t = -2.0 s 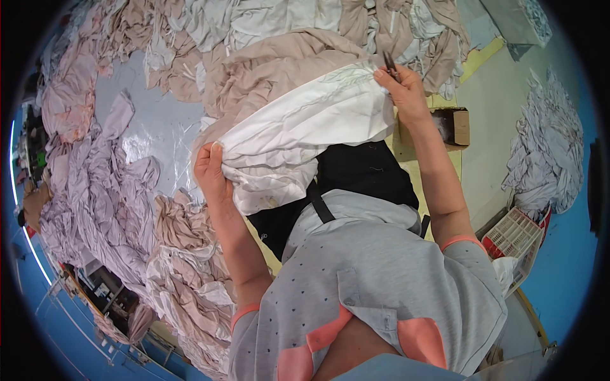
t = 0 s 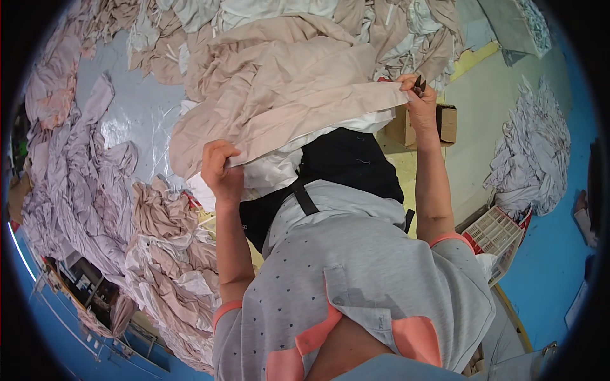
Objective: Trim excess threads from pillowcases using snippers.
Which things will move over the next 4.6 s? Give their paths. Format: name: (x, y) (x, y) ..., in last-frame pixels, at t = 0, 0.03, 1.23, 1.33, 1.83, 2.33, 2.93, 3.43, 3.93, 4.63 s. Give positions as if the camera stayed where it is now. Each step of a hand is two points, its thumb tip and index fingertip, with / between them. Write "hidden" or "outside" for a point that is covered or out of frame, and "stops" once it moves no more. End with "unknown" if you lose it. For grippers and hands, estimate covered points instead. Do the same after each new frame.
black thread snippers: (419, 87) (420, 87) (407, 95) (406, 95) (396, 104) (403, 145) (412, 138) (361, 148) (377, 149) (420, 160)
left hand: (234, 153)/(236, 151) (232, 154)/(234, 152) (205, 155)/(208, 147) (206, 157)/(208, 147) (315, 144)/(316, 116) (376, 135)/(380, 130) (342, 127)/(346, 128) (340, 134)/(341, 134) (343, 140)/(345, 141) (396, 153)/(396, 151)
right hand: (405, 90)/(406, 89) (405, 90)/(406, 89) (375, 107)/(379, 113) (391, 100)/(392, 108) (381, 109)/(379, 112) (387, 136)/(390, 139) (403, 136)/(396, 134) (369, 146)/(352, 156) (365, 155)/(361, 149) (420, 152)/(420, 145)

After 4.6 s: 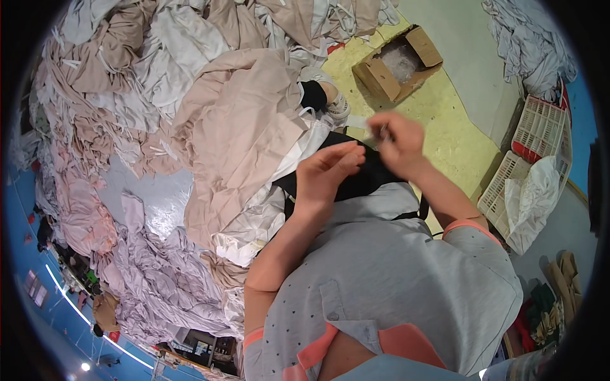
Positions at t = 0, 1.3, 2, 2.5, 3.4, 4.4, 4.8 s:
black thread snippers: (385, 133) (349, 101) (428, 63) (325, 100) (386, 68) (347, 119) (361, 111)
left hand: (345, 151)/(349, 144) (282, 146)/(273, 132) (280, 146)/(277, 145) (280, 174)/(278, 176) (269, 185)/(256, 176) (325, 186)/(329, 176) (325, 184)/(327, 175)
right hand: (381, 124)/(375, 118) (340, 103)/(348, 114) (412, 65)/(410, 69) (311, 113)/(312, 117) (367, 78)/(372, 91) (331, 135)/(335, 144) (344, 127)/(354, 135)

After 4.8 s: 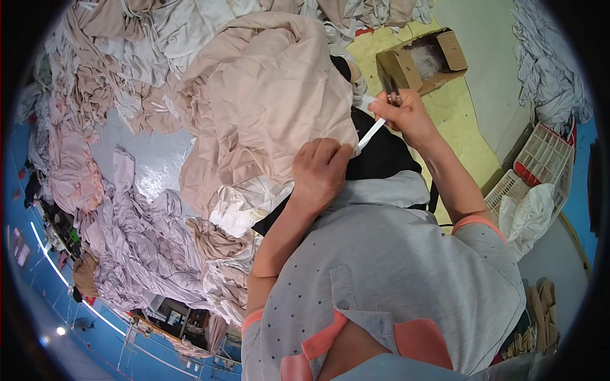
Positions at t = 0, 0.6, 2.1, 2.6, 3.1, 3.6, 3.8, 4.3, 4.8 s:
black thread snippers: (392, 92) (455, 72) (400, 132) (403, 127) (409, 118) (413, 131) (404, 117) (458, 63) (389, 123)
right hand: (372, 105)/(380, 115) (437, 70)/(438, 75) (395, 142)/(401, 139) (390, 134)/(390, 134) (400, 132)/(399, 135) (395, 144)/(393, 149) (388, 130)/(387, 141) (450, 64)/(447, 62) (374, 128)/(375, 118)

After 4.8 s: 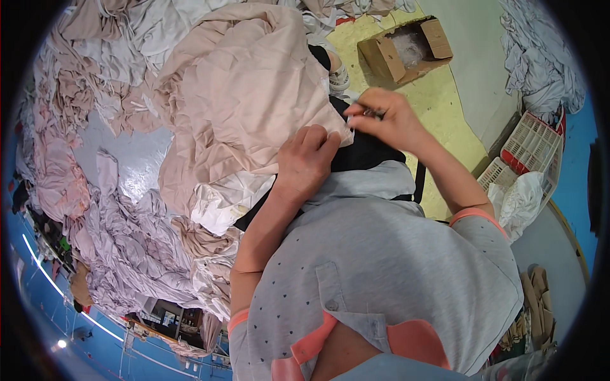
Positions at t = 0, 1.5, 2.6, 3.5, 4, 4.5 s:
black thread snippers: (372, 112) (308, 94) hidden (205, 166) hidden hidden
left hand: (330, 148)/(334, 141) (221, 219)/(209, 209) (205, 366)/(201, 364) (236, 341)/(230, 336) (223, 342)/(216, 334) (213, 299)/(213, 295)
right hand: (356, 118)/(357, 108) (297, 112)/(288, 101) (141, 232)/(133, 210) (226, 185)/(216, 172) unknown

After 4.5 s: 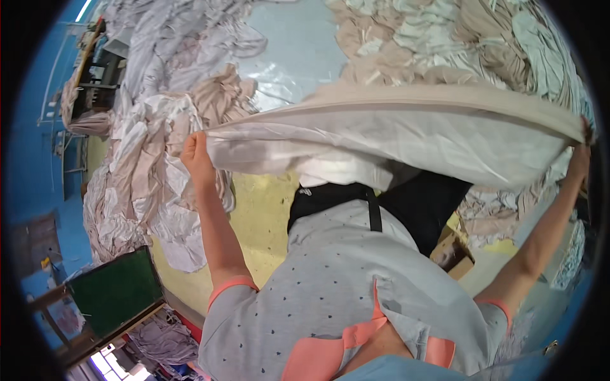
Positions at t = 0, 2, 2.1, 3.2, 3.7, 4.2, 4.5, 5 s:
black thread snippers: hidden (411, 137) (409, 137) (422, 158) (397, 159) (450, 172) (484, 236) (486, 232)
left hand: (197, 135)/(203, 135) (380, 144)/(381, 151) (380, 145)/(381, 152) (382, 149)/(387, 158) (384, 154)/(391, 162) (384, 155)/(390, 163) (374, 151)/(380, 158) (381, 166)/(389, 150)
right hand: (573, 139)/(574, 124) (395, 141)/(398, 138) (393, 143)/(397, 140) (414, 150)/(416, 150) (393, 160)/(394, 151) (443, 161)/(446, 160) (481, 233)/(480, 237) (472, 249)/(475, 247)

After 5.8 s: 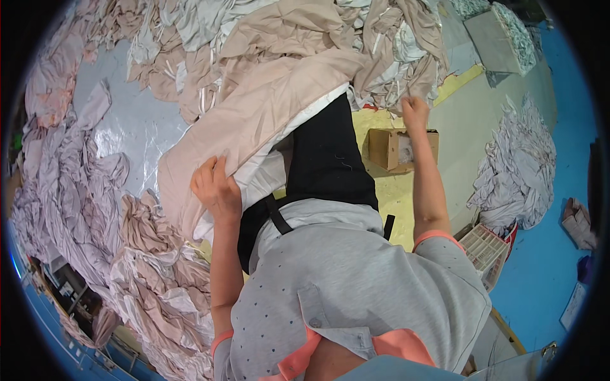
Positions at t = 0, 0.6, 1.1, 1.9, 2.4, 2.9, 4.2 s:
black thread snippers: (410, 98) (291, 87) (446, 11) (314, 62) (250, 105) (419, 113) (390, 60)
left hand: (223, 177)/(221, 158) (189, 207)/(186, 191) (137, 277)/(133, 265) (169, 225)/(173, 224) (172, 222)/(177, 222) (170, 224)/(175, 222) (147, 264)/(137, 265)
right hand: (400, 100)/(404, 100) (301, 91)/(289, 79) (415, 19)/(410, 7) (313, 72)/(311, 60) (247, 124)/(254, 126) (408, 118)/(412, 126) (378, 62)/(379, 57)

